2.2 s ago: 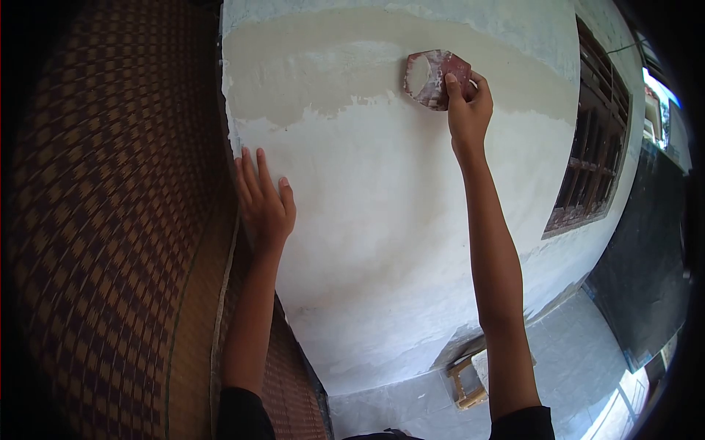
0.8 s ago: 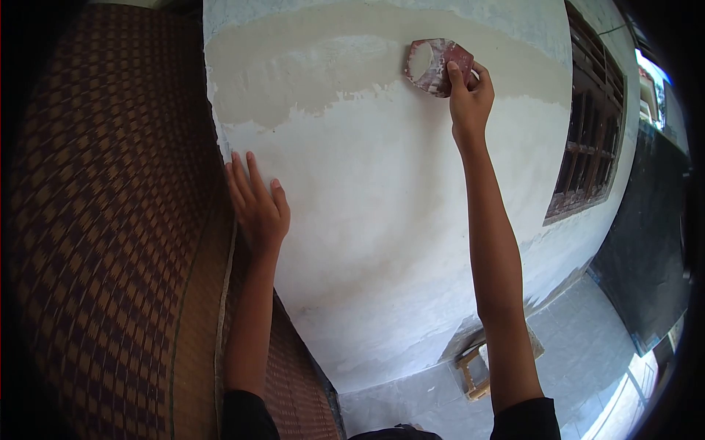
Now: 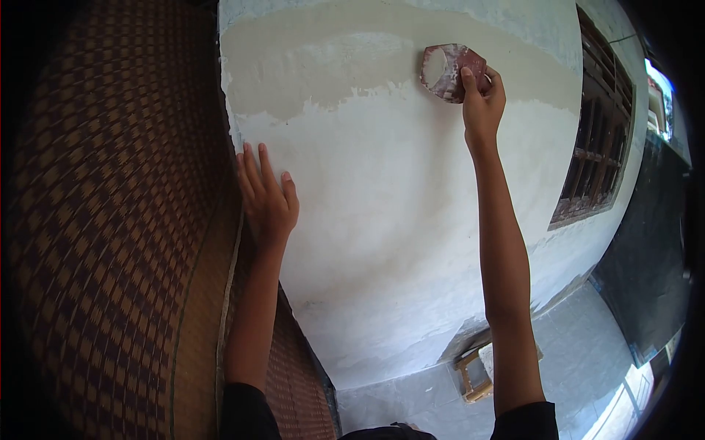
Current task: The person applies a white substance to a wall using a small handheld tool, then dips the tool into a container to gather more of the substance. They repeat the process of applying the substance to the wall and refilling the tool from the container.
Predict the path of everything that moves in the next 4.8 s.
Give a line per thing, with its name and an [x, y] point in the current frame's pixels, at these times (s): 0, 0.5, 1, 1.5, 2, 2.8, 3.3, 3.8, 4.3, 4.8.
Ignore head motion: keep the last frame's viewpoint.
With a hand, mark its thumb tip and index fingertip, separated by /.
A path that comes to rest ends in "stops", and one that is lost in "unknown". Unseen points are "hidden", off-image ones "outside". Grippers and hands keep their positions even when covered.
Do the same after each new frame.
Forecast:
red plastic putty scraper: [452, 73] [440, 84] [463, 82] [463, 75] [477, 87] [546, 219] [572, 318] [554, 335] [535, 345] [512, 365]
right hand: [459, 68]/[466, 67] [452, 79]/[460, 76] [469, 74]/[476, 72] [470, 68]/[478, 68] [483, 83]/[494, 86] [558, 221]/[552, 214] [580, 318]/[576, 314] [560, 333]/[557, 332] [539, 342]/[537, 341] [515, 362]/[512, 361]

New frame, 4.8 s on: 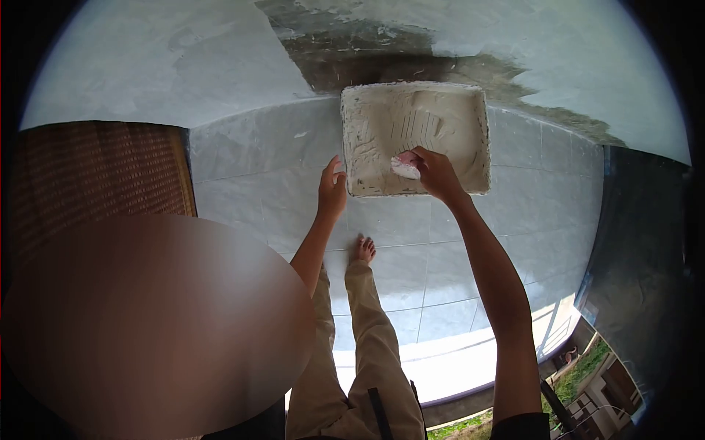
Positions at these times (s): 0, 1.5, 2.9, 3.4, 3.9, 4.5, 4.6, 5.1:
red plastic putty scraper: [408, 165] [389, 177] [431, 171] [438, 187] [440, 181] stops
left hand: [341, 173]/[337, 157] [350, 180]/[346, 158] [352, 185]/[351, 160] [356, 187]/[355, 160] stops
right hand: [416, 160]/[411, 154] [396, 174]/[386, 168] [443, 169]/[432, 165] [448, 186]/[438, 183] [447, 179]/[435, 175] stops

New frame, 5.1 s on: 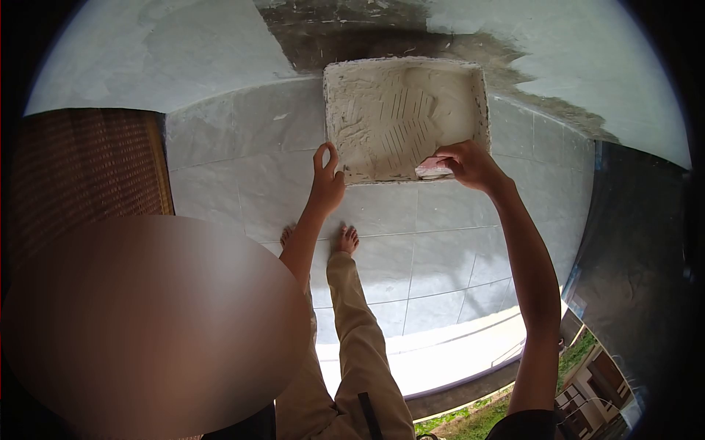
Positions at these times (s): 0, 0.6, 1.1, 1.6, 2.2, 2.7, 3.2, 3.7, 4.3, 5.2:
red plastic putty scraper: [434, 166] [441, 142] [442, 130] hidden hidden hidden hidden hidden hidden hidden
left hand: [337, 174]/[334, 142] [339, 176]/[334, 143] [286, 128]/[290, 105] unknown
right hand: [440, 161]/[432, 158] [444, 133]/[443, 129] [462, 125]/[443, 112] unknown

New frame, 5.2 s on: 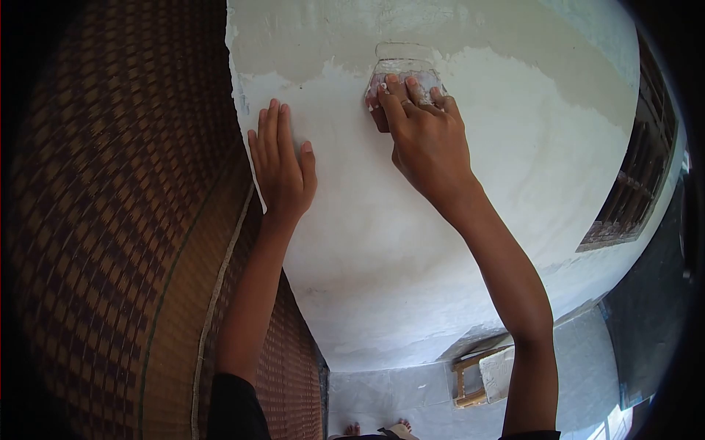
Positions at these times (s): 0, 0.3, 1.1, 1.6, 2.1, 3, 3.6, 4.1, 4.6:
red plastic putty scraper: [403, 93] [401, 143] [408, 70] [400, 102] [413, 124] [430, 66] [451, 64] [450, 55] [460, 59]
right hand: [401, 115]/[391, 98] [388, 163]/[390, 146] [397, 91]/[385, 63] [386, 121]/[384, 95] [429, 143]/[418, 116] [442, 58]/[452, 57] [463, 56]/[471, 58] [460, 48]/[470, 47] [470, 50]/[479, 51]

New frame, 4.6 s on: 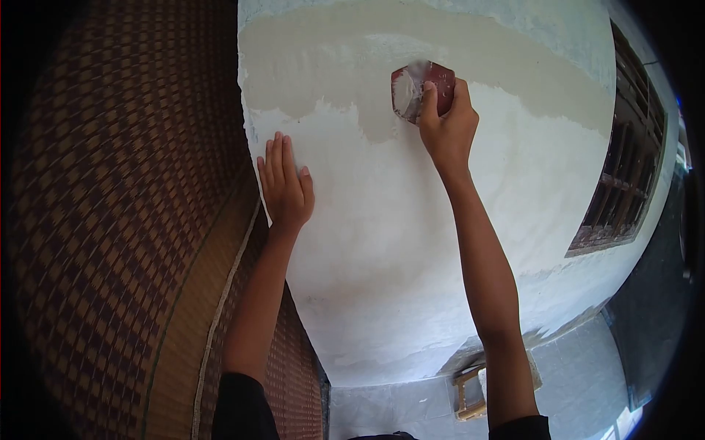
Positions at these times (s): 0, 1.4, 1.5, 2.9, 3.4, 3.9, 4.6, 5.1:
red plastic putty scraper: [422, 91] [438, 92] [420, 87] [387, 92] [419, 88] [430, 89] [403, 83] [408, 84]
right hand: [429, 83]/[438, 82] [444, 85]/[451, 85] [427, 80]/[433, 80] [392, 88]/[401, 81] [427, 83]/[435, 78] [437, 83]/[446, 80] [411, 78]/[420, 74] [413, 78]/[425, 75]

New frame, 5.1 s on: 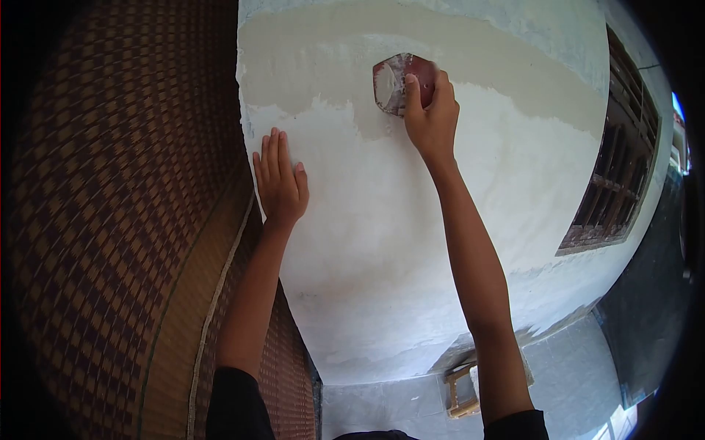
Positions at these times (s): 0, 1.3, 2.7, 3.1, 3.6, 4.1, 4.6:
red plastic putty scraper: [403, 84] [379, 92] [421, 86] [399, 84] [477, 123] [531, 243] [578, 334]
right hand: [409, 78]/[420, 74] [385, 88]/[395, 82] [430, 80]/[440, 77] [413, 78]/[422, 75] [493, 119]/[488, 117] [546, 242]/[537, 231] [586, 333]/[582, 327]

